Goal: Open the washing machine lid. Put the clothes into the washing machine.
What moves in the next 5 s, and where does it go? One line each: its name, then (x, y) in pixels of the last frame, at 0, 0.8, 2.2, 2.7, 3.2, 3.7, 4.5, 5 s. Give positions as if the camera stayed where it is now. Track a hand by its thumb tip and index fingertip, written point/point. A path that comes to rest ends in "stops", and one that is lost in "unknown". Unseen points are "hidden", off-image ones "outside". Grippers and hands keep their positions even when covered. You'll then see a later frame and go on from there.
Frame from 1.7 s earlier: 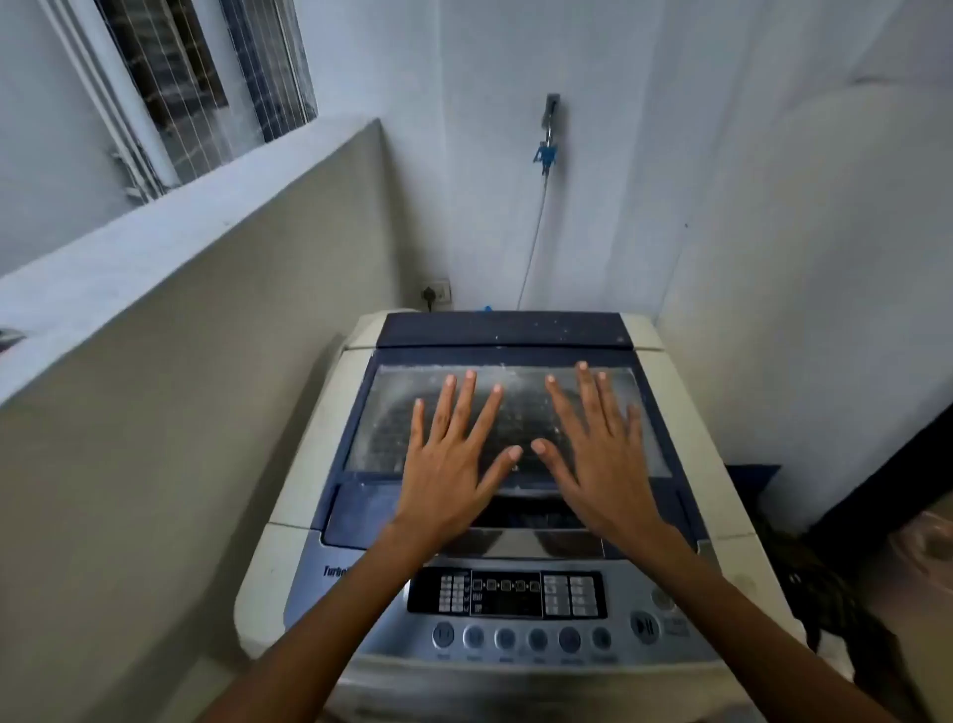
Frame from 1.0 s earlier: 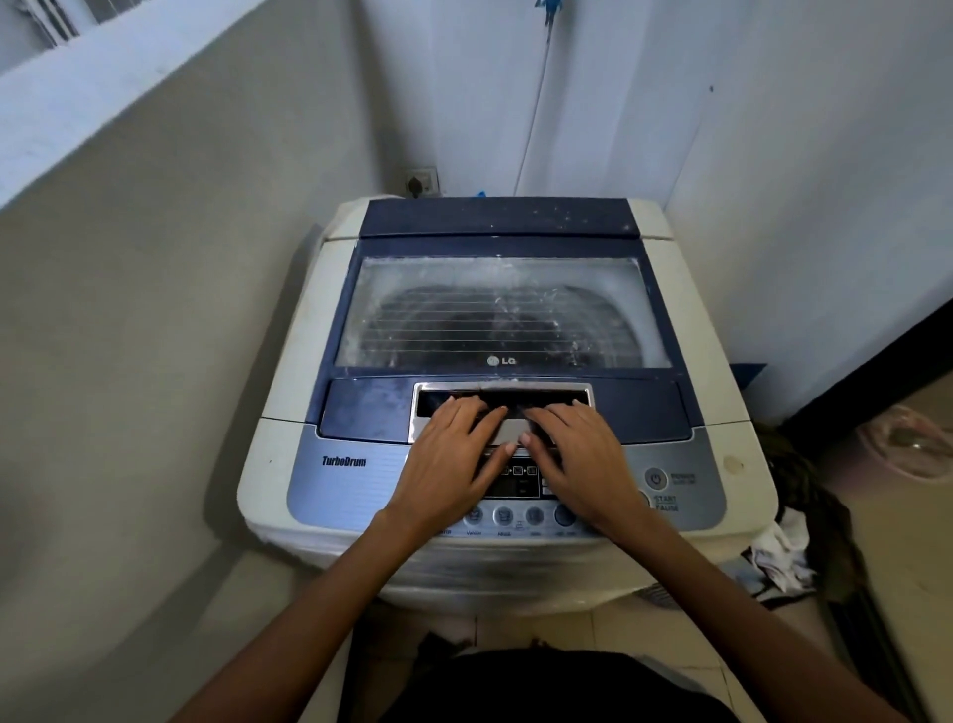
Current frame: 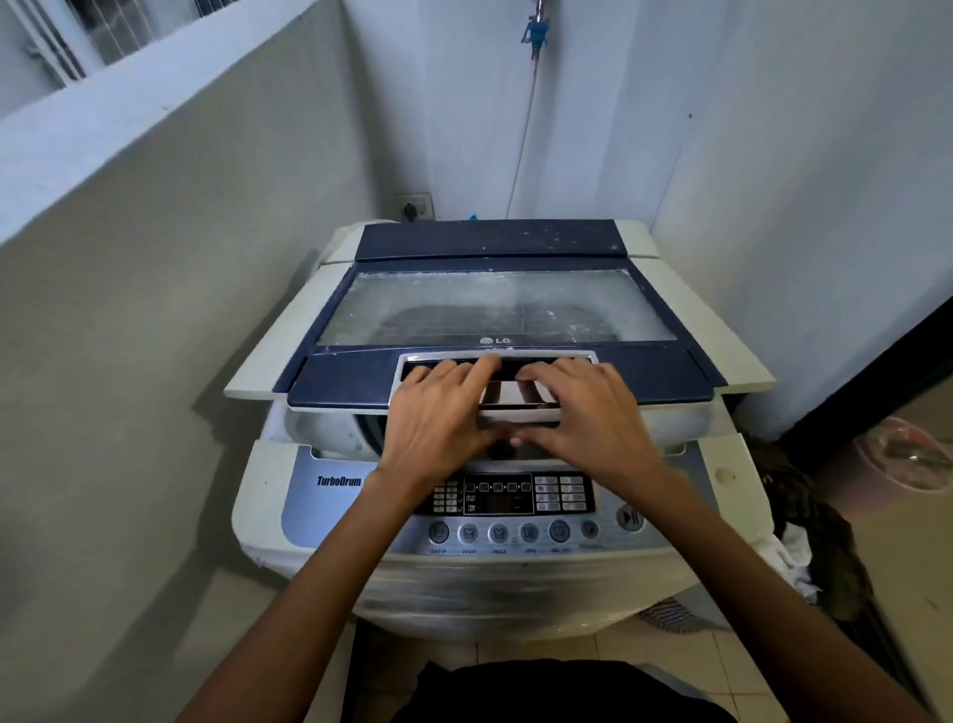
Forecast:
washing machine lid with window: (497, 310) (505, 223) (494, 168) (498, 168) (489, 170) stops
left hand: (522, 423)/(490, 366) (497, 217)/(482, 145) (497, 68)/outside (494, 99)/(463, 23) (490, 208)/(459, 140) (481, 368)/(450, 313) (495, 478)/(481, 429) (609, 474)/(588, 420)
right hand: (505, 435)/(517, 378) (543, 207)/(541, 149) (526, 65)/outside (528, 87)/(552, 9) (526, 201)/(545, 137) (516, 376)/(531, 322) (508, 473)/(511, 434) (620, 467)/(615, 433)

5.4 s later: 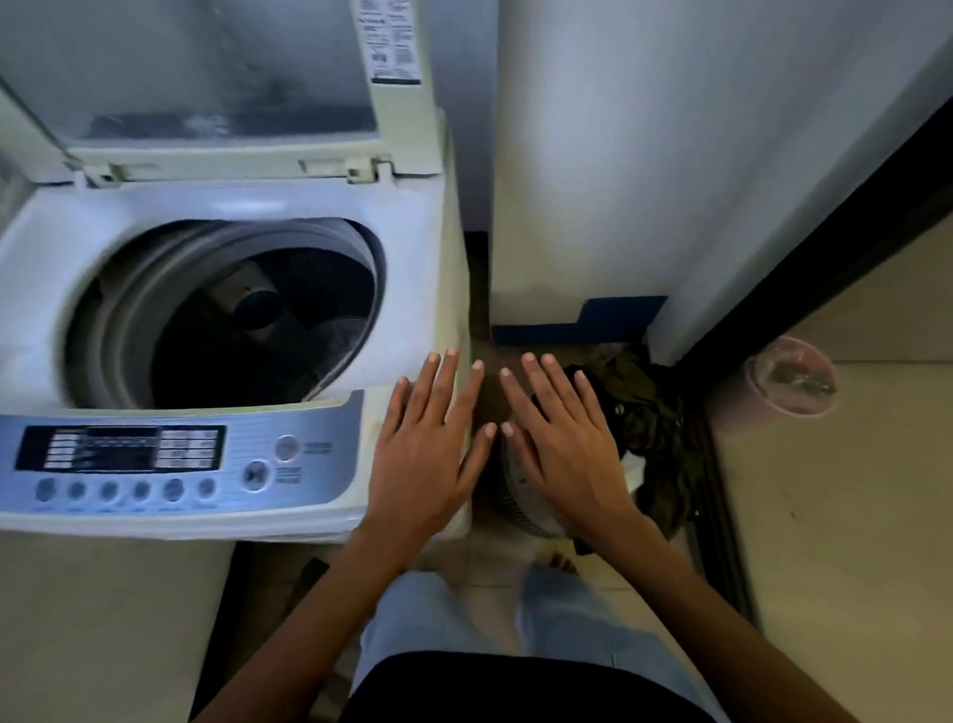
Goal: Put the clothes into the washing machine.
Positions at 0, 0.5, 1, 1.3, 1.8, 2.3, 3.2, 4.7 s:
olive green garment: (648, 417) (648, 417) (648, 417) (648, 417) (661, 408) (668, 382) (696, 299) (229, 297)
left hand: (489, 417)/(470, 366) (595, 419)/(583, 380) (640, 432)/(641, 399) (657, 437)/(664, 394) (625, 437)/(642, 420) (630, 417)/(638, 393) (583, 329)/(602, 266) (247, 296)/(261, 268)
right hand: (506, 415)/(510, 374) (623, 421)/(622, 391) (664, 449)/(672, 429) (661, 444)/(692, 425) (656, 461)/(662, 442) (658, 423)/(663, 405) (650, 298)/(644, 261) (294, 275)/(284, 262)

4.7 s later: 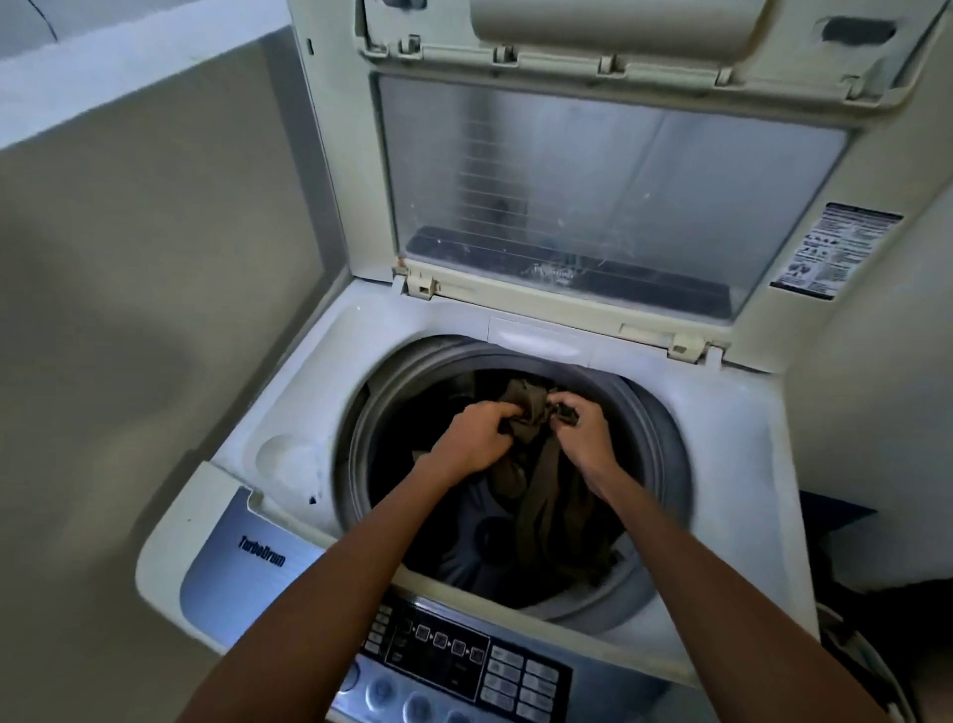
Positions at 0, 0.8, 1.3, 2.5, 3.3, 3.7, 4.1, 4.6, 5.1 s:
black garment: (810, 647) (810, 647) (810, 647) (810, 647) (786, 691) (812, 671) (908, 644) outside outside
left hand: (506, 435)/(521, 404) (556, 464)/(541, 394) (725, 507)/(711, 427) outside/(811, 651) (758, 695)/(778, 674) (794, 666)/(804, 642) (868, 653)/(909, 626) outside (916, 384)/outside
right hand: (551, 420)/(541, 401) (570, 439)/(573, 409) (734, 498)/(735, 435) (835, 713)/(845, 653) (806, 710)/(788, 662) (830, 679)/(828, 638) (938, 670)/(943, 625) outside outside

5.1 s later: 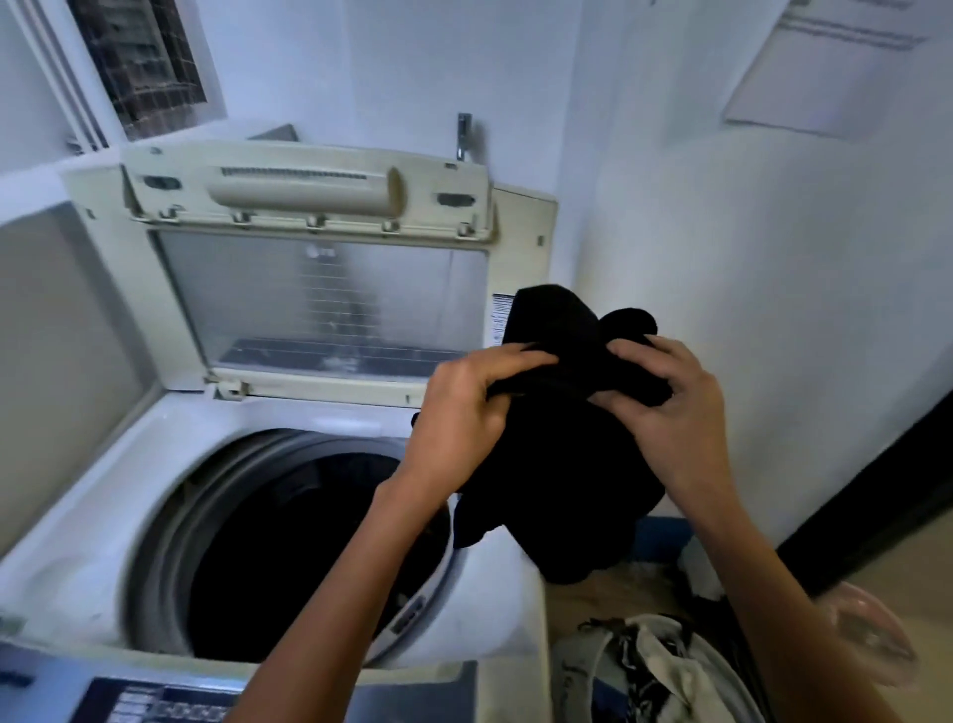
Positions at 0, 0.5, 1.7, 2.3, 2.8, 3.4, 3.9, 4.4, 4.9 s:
black garment: (563, 440) (240, 428) (312, 610) stops
white garment with small pink motifs: (677, 678) (677, 678) (677, 678) (677, 678) (677, 678) (677, 678) (722, 676) (752, 623) (828, 538)
left hand: (488, 402)/(549, 352) (215, 368)/(247, 318) (309, 524)/(325, 452) (562, 591)/(561, 493) outside/(699, 631) outside/(715, 700) outside/(691, 714) (686, 710)/(706, 685) (716, 575)/(720, 544)
right hand: (586, 390)/(602, 339) (285, 355)/(289, 305) (309, 522)/(340, 477) (562, 554)/(585, 507) (731, 703)/(728, 676) outside outside outside/(720, 684) (731, 593)/(744, 545)

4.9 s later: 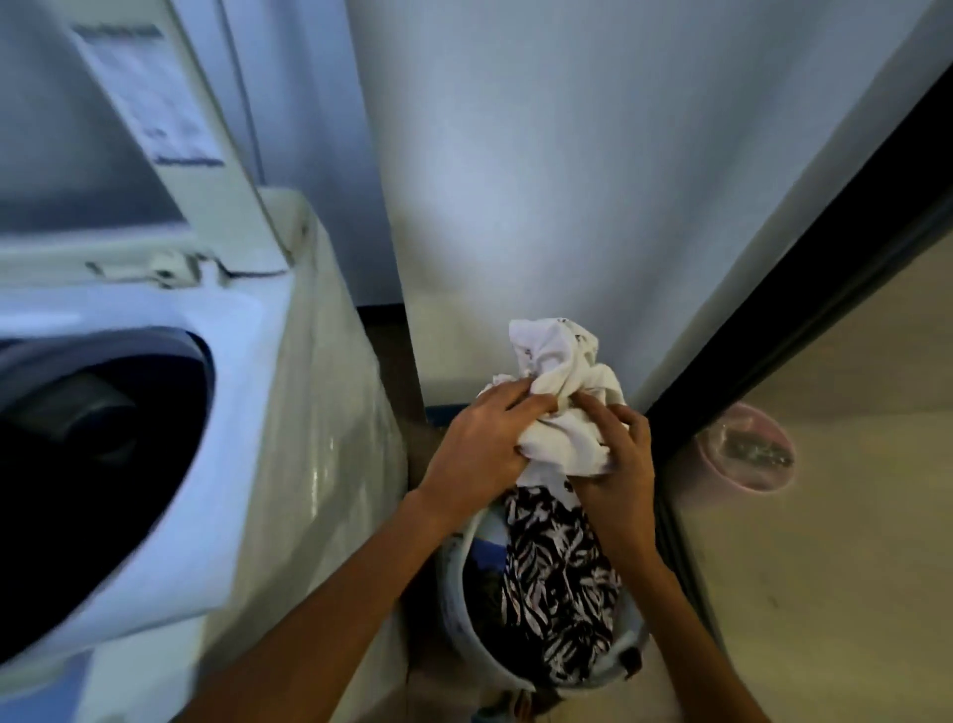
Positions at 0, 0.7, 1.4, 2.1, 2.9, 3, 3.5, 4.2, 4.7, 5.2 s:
white garment with small pink motifs: (560, 402) (57, 283) (32, 501) (76, 563) stops
black and white leaf-print garment: (555, 574) (555, 574) (555, 574) (555, 574) (555, 574) (555, 574) (555, 574) (555, 574) (564, 559) (566, 544)
left hand: (542, 440)/(552, 401) outside outside outside (219, 454)/(208, 327) (282, 469)/(288, 336) (553, 544)/(549, 464) (535, 577)/(580, 512) (540, 563)/(561, 547) (538, 559)/(553, 530)
right hand: (563, 457)/(579, 399) outside outside outside (193, 475)/(280, 360) (285, 480)/(360, 374) (572, 536)/(595, 472) (565, 632)/(589, 546) (575, 597)/(576, 569) (585, 582)/(575, 553)

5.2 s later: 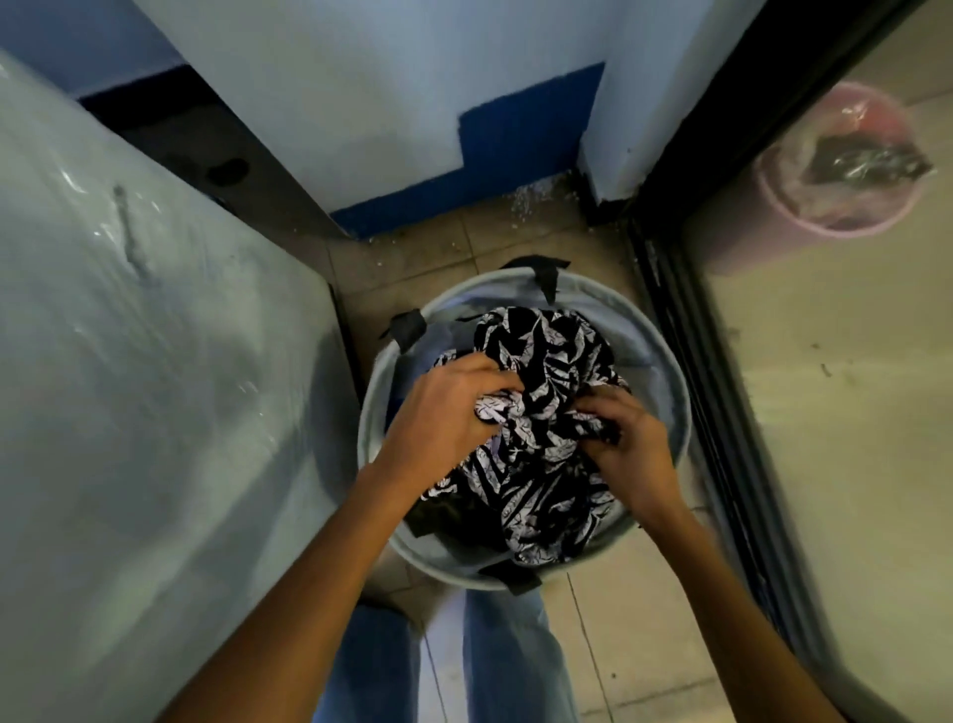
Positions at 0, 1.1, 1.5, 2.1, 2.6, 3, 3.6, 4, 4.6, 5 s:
black and white leaf-print garment: (536, 425) hidden hidden outside outside outside outside outside hidden hidden

